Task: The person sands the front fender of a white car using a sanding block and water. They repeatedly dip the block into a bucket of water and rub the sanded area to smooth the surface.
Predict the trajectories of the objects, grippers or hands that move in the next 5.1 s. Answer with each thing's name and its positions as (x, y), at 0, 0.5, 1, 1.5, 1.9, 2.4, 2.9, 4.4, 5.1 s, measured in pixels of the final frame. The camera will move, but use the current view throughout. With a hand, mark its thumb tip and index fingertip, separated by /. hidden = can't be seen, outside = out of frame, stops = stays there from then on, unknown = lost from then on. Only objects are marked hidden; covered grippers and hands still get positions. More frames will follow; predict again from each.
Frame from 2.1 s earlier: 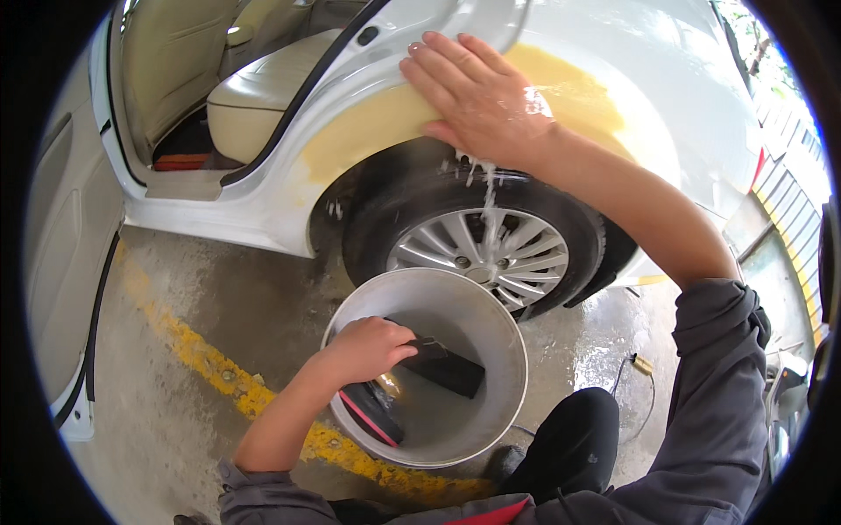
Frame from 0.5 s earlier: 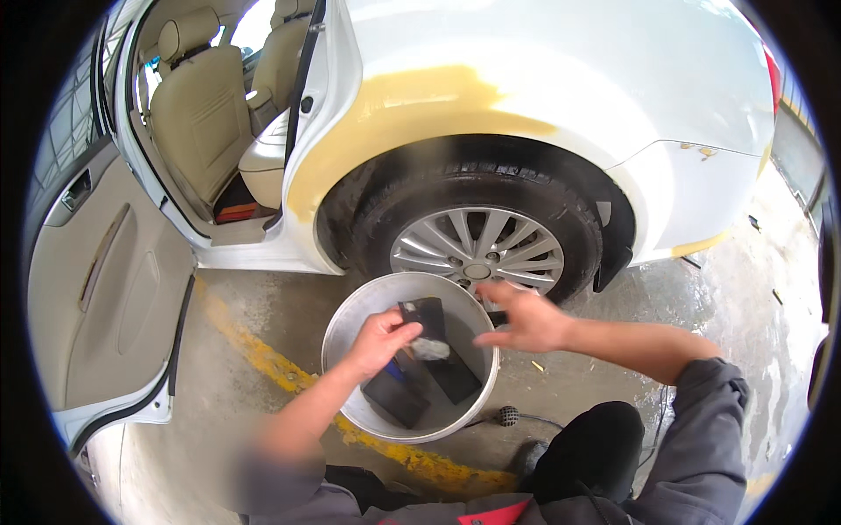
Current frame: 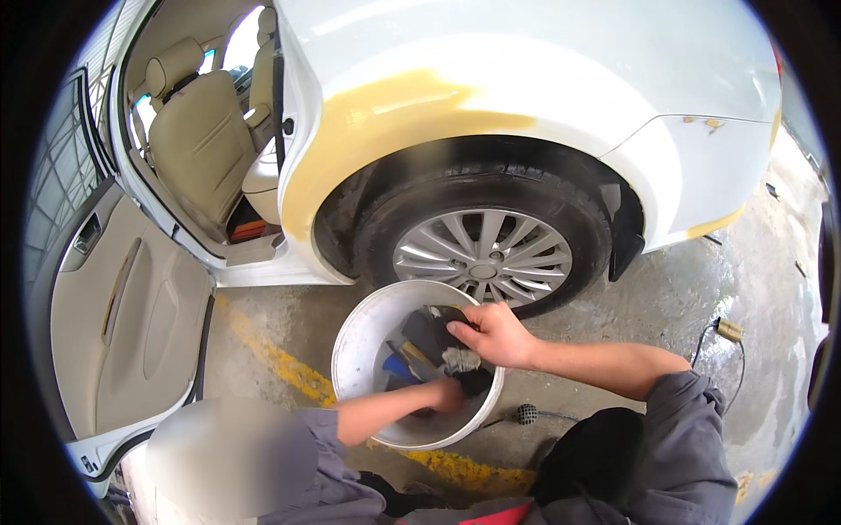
black sandpaper sanding pad: (453, 339) (472, 332) (443, 354) (462, 357) (450, 365) (457, 369) (424, 321) (372, 93) (373, 83)
left hand: (456, 410)/(449, 409) (459, 78)/(462, 33) (556, 141)/(578, 78) (347, 201)/(324, 169) (333, 322)/(340, 306) (396, 342)/(396, 327) (406, 319)/(407, 329) (436, 341)/(435, 343) (433, 338)/(436, 341)
right hand: (452, 328)/(465, 334) (472, 320)/(474, 327) (456, 360)/(464, 357) (466, 364)/(468, 353) (458, 372)/(461, 364) (448, 371)/(448, 366) (413, 326)/(411, 321) (394, 119)/(347, 97) (389, 87)/(354, 93)

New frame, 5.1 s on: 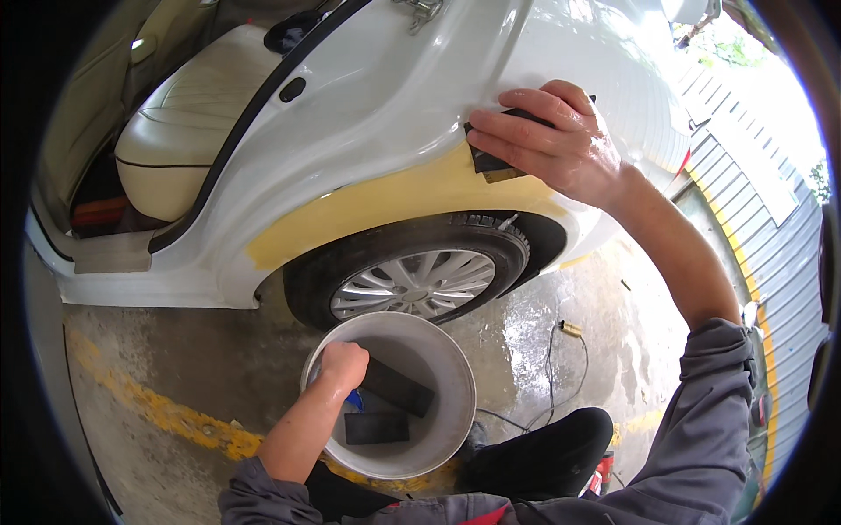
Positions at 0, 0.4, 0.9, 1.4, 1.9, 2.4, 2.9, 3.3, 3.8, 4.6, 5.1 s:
black sandpaper sanding pad: (513, 142) (506, 144) (502, 146) (503, 149) (472, 302) (475, 332) (471, 297) (523, 146) (523, 139) (490, 169) (403, 197)
left hand: (354, 365)/(355, 368) (354, 363)/(355, 366) (362, 366)/(354, 366) (356, 365)/(355, 367) (414, 325)/(423, 328) (442, 304)/(446, 303) (422, 309)/(429, 300) (391, 371)/(385, 370) (381, 372)/(382, 375) (385, 375)/(386, 377) (393, 371)/(394, 374)
right hand: (519, 154)/(483, 134) (517, 153)/(488, 130) (520, 164)/(498, 138) (509, 162)/(476, 131) (460, 272)/(456, 275) (454, 312)/(448, 311) (476, 315)/(464, 294) (515, 161)/(482, 137) (519, 156)/(479, 138) (488, 191)/(448, 160) (398, 222)/(349, 193)

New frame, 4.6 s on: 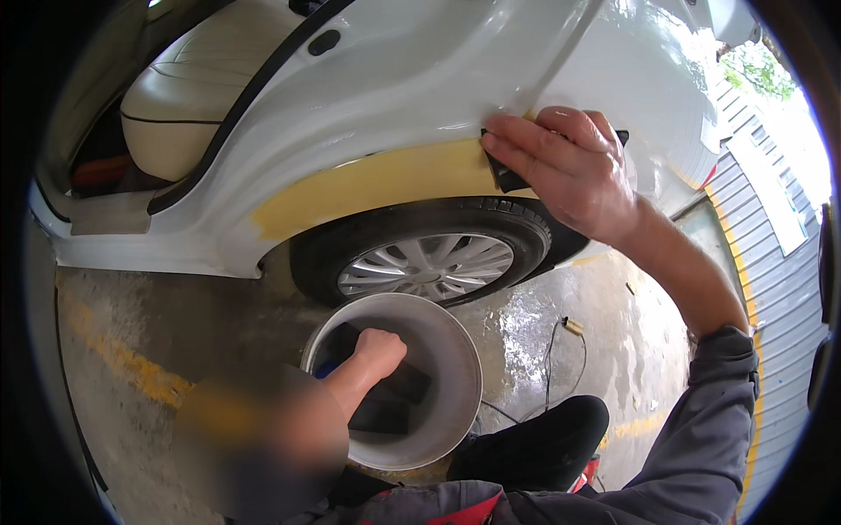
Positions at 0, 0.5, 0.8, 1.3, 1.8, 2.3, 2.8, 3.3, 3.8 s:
black sandpaper sanding pad: (539, 155) (442, 173) (371, 188) (335, 189) (330, 201) (438, 170) (546, 141) (553, 139) (528, 154)
left hand: (387, 357)/(387, 359) (395, 354)/(396, 357) (400, 351)/(402, 353) (399, 343)/(402, 345) (396, 338)/(399, 340) (365, 345)/(366, 348) (370, 345)/(371, 348) (378, 342)/(378, 346) (380, 345)/(379, 349)
right hand: (532, 178)/(495, 139) (431, 200)/(381, 161) (364, 217)/(315, 189) (329, 218)/(298, 205) (318, 238)/(279, 217) (427, 188)/(393, 167) (546, 153)/(511, 136) (547, 153)/(515, 132) (524, 169)/(488, 137)

